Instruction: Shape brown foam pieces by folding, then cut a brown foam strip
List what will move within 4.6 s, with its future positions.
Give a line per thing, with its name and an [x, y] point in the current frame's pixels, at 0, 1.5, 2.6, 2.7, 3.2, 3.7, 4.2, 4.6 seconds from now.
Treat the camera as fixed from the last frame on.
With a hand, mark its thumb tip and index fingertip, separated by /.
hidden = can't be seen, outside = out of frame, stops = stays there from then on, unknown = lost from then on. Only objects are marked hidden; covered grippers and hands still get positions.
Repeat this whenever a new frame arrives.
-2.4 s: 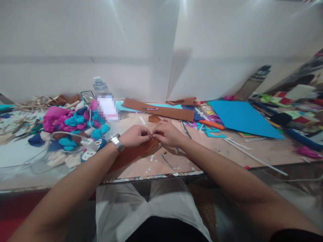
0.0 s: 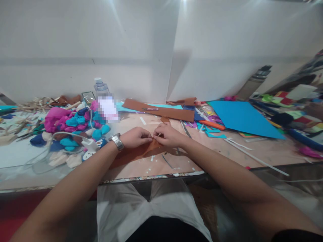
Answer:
left hand: [153, 140]/[147, 144] [145, 142]/[147, 143] [153, 137]/[149, 142] [154, 137]/[149, 142] [152, 136]/[149, 140] [148, 137]/[150, 140] [152, 137]/[152, 139] [153, 136]/[152, 139]

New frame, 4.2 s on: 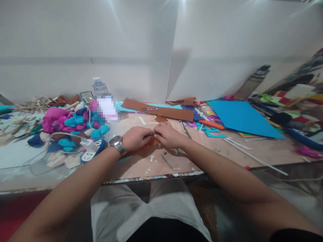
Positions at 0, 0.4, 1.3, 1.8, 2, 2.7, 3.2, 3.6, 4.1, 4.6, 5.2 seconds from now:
brown foam strip with pleated edge: [153, 144] [153, 143] [151, 133] [148, 137] [148, 136] [149, 135] [152, 144] [152, 145] [150, 145] [152, 143] [151, 146]
left hand: [151, 137]/[151, 139] [152, 136]/[151, 139] [149, 128]/[147, 133] [153, 129]/[151, 135] [153, 129]/[151, 134] [151, 128]/[149, 131] [154, 137]/[149, 143] [153, 139]/[149, 143] [152, 141]/[145, 145] [149, 143]/[139, 146] [153, 144]/[143, 146]
right hand: [155, 135]/[156, 138] [154, 135]/[156, 138] [160, 131]/[155, 129] [158, 130]/[156, 131] [158, 130]/[156, 131] [159, 132]/[157, 133] [153, 135]/[155, 138] [154, 136]/[155, 138] [155, 136]/[156, 138] [159, 133]/[160, 135] [155, 137]/[155, 139]

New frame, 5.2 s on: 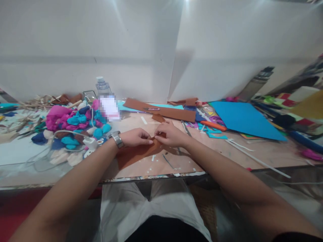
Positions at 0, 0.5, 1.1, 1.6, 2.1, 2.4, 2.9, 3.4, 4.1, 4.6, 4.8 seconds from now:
left hand: [154, 143]/[145, 146] [155, 142]/[148, 146] [155, 141]/[151, 145] [153, 139]/[149, 143] [155, 137]/[151, 143] [155, 133]/[150, 141] [155, 133]/[151, 141] [155, 134]/[150, 141] [152, 138]/[152, 142] stops

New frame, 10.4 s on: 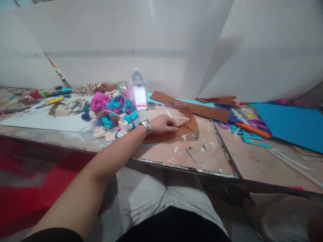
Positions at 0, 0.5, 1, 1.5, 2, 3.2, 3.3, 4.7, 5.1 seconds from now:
brown foam strip with pleated edge: [181, 131] [182, 133] [184, 136] [180, 141] [179, 138] [176, 137] [176, 137] [177, 136] [181, 135]
left hand: [178, 130]/[174, 132] [178, 131]/[174, 133] [181, 133]/[176, 136] [180, 136]/[174, 138] [180, 134]/[172, 136] [178, 135]/[177, 137] [177, 135]/[177, 137] [179, 131]/[175, 134] [180, 130]/[176, 133]

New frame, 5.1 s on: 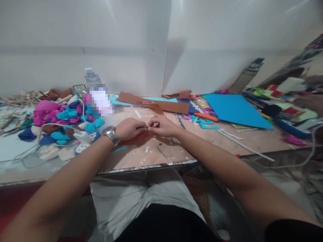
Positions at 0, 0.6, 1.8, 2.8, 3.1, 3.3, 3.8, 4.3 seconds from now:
left hand: [147, 129]/[145, 133] [147, 133]/[146, 134] [147, 135]/[142, 137] [140, 133]/[144, 136] [145, 132]/[145, 136] [148, 130]/[145, 136] [148, 130]/[142, 135] [144, 130]/[140, 135]

